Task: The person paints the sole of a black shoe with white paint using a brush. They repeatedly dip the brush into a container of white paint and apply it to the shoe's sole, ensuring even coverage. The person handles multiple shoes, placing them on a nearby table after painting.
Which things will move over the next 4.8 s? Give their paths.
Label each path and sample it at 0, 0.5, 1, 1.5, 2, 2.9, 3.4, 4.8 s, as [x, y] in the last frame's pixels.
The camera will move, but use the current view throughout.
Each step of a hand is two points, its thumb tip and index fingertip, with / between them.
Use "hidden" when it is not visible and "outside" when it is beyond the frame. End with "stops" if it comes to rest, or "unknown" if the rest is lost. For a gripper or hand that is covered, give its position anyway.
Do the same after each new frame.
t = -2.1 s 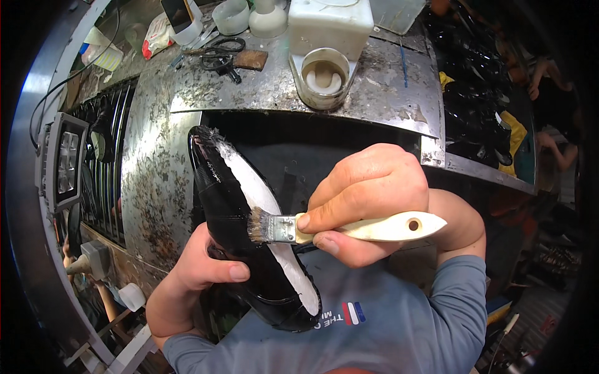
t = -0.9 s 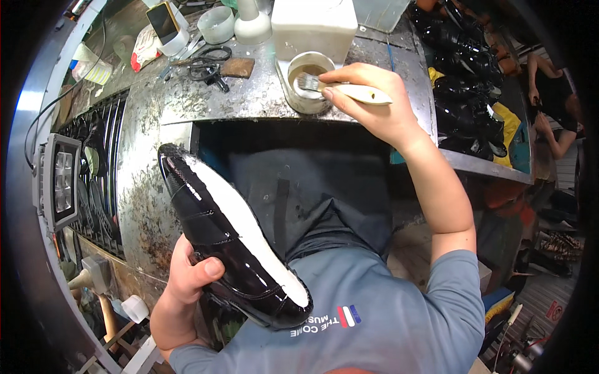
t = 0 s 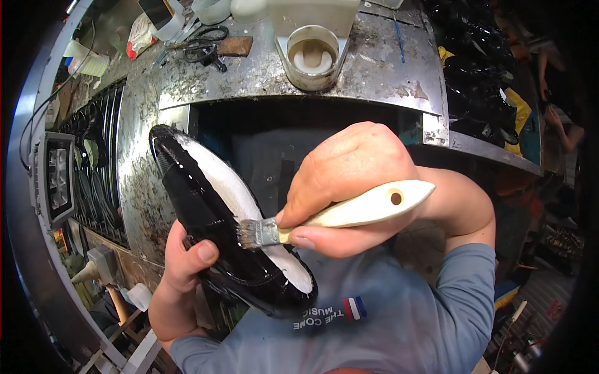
paintbrush with cream handle: [332, 217] [355, 249] [376, 257] [355, 238] [310, 221] [363, 160] [377, 144] [484, 40]
glossy black shoe with white sole: [230, 224] [224, 218] [243, 228] [247, 255] [241, 267] [170, 210] [103, 153] hidden
left hand: [210, 246]/[227, 202] [199, 225]/[218, 194] [202, 201]/[238, 180] [241, 191]/[295, 174] [249, 192]/[309, 182] [156, 222]/[160, 192] [98, 148]/[90, 153] [215, 184]/[206, 168]
right hand: [295, 234]/[295, 222] [317, 265]/[313, 256] [332, 270]/[325, 266] [302, 264]/[295, 267] [305, 251]/[298, 247] [376, 173]/[352, 154] [386, 160]/[370, 142] [466, 46]/[481, 35]

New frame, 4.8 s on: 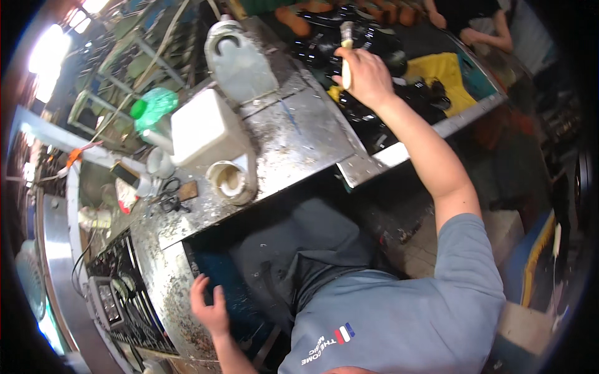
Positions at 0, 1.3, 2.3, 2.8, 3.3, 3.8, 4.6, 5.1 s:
paintbrush with cream handle: [346, 56] [243, 204] [240, 179] [246, 230] [237, 255] [263, 285] [243, 302] [224, 282]
glossy black shoe with white sole: [367, 49] [274, 285] [229, 317] [226, 315] [226, 315] [222, 307] [224, 299] [226, 294]
left hand: [217, 290]/[207, 280] [284, 324]/[280, 276] [232, 313]/[223, 287] [218, 319]/[208, 316] [224, 333]/[217, 328] [210, 304]/[202, 299] [224, 291]/[195, 277] [263, 323]/[238, 289]
right hand: [338, 75]/[339, 55] [236, 232]/[228, 211] [233, 183]/[232, 176] [244, 240]/[232, 229] [230, 267]/[223, 260] [256, 297]/[246, 290] [245, 314]/[227, 306] [221, 290]/[206, 286]

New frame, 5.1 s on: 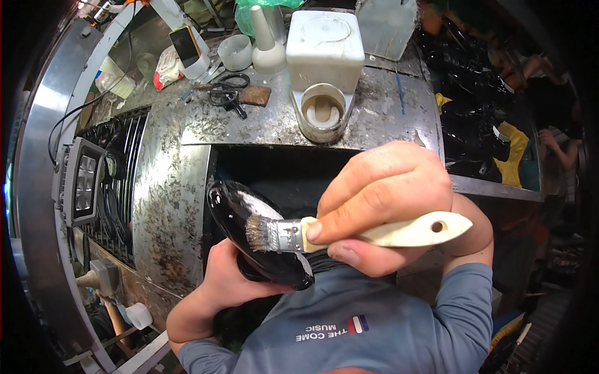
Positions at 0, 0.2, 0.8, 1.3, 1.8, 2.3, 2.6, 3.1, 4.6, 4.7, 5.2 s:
paintbrush with cream handle: [356, 234] [352, 228] [345, 229] [344, 222] [348, 107] [348, 138] [334, 192] [349, 242] [299, 229] [298, 229] [315, 211]
glossy black shoe with white sole: [257, 236] [262, 233] [267, 241] [265, 246] [259, 247] [260, 244] [269, 246] [260, 242] [249, 284] [248, 283] [261, 274]
left hand: [291, 288]/[275, 235] [284, 291]/[269, 231] [272, 280]/[272, 232] [242, 262]/[264, 228] [233, 256]/[253, 232] [244, 260]/[259, 227] [260, 267]/[269, 227] [237, 246]/[258, 227] [286, 228]/[333, 247] [288, 229]/[334, 249] [282, 225]/[328, 251]
right hand: [333, 242]/[317, 230] [327, 234]/[317, 224] [322, 235]/[319, 226] [326, 228]/[321, 217] [340, 107]/[340, 99] [334, 149]/[330, 132] [302, 209]/[300, 188] [320, 253]/[315, 242] [296, 259]/[289, 258] [295, 258]/[288, 257] [307, 233]/[298, 227]

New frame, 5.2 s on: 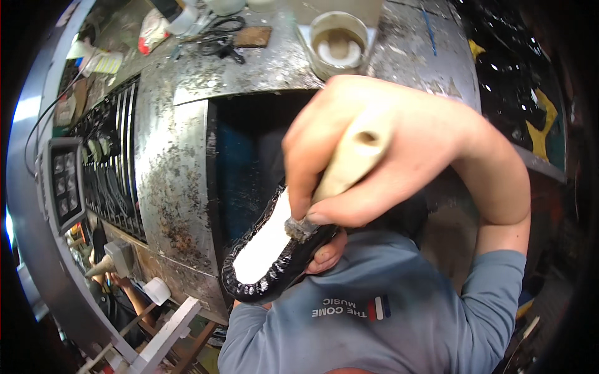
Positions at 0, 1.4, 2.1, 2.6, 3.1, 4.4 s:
paintbrush with cream handle: [337, 180] [423, 109] [499, 88] [517, 108] hidden [380, 41]
glossy black shoe with white sole: [271, 248] [122, 114] hidden hidden hidden hidden
glossy black shoe with white sole: hidden hidden [519, 130] [511, 128] [557, 137] [262, 216]
left hand: [296, 187]/[351, 218] [124, 116]/[108, 126] [168, 147]/[155, 135] [223, 169]/[217, 155] [335, 183]/[334, 137] [293, 255]/[275, 193]
right hand: [325, 212]/[313, 203] [426, 118]/[411, 102] [492, 97]/[496, 86] [512, 113]/[515, 105] unknown

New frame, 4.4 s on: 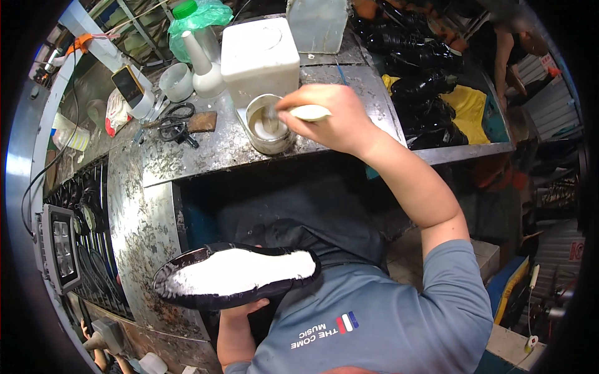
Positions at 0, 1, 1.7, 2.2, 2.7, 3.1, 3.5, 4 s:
paintbrush with cream handle: [295, 113] [317, 197] [340, 246] [346, 261] [340, 256] [325, 235] [317, 235] [316, 245]
glossy black shoe with white sole: [236, 276] [248, 276] [234, 264] [227, 255] [237, 252] [243, 254] [244, 257] [247, 263]
left hand: [271, 303]/[242, 255] [247, 298]/[265, 293] [213, 259]/[217, 247] [208, 242]/[186, 215] [246, 260]/[212, 222] [280, 297]/[256, 254] [267, 303]/[264, 261] [236, 287]/[252, 251]
right hand: [285, 116]/[285, 108] [300, 212]/[291, 194] [323, 262]/[313, 251] [332, 275]/[318, 265] [326, 273]/[309, 257] [307, 247]/[285, 235] [293, 243]/[281, 236] [292, 256]/[289, 250]

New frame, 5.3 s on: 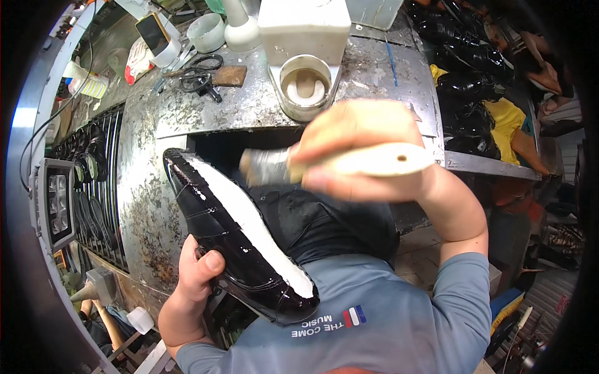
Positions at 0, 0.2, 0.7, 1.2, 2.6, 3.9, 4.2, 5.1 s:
paintbrush with cream handle: [335, 164] [320, 207] [351, 253] [371, 274] [297, 230] [371, 143] [376, 138] [456, 41]
glossy black shoe with white sole: [240, 238] [245, 239] [235, 234] [254, 241] [243, 278] [102, 179] [104, 162] hidden
left hand: [218, 257]/[239, 215] [229, 259]/[252, 216] [213, 245]/[234, 211] [208, 221]/[242, 201] [258, 221]/[329, 226] [94, 177]/[92, 179] [104, 156]/[89, 165] [140, 204]/[125, 195]
right hand: [309, 174]/[304, 154] [285, 221]/[284, 204] [315, 268]/[312, 256] [331, 283]/[325, 277] [295, 257]/[291, 251] [376, 149]/[362, 138] [379, 143]/[369, 134] [451, 47]/[452, 35]

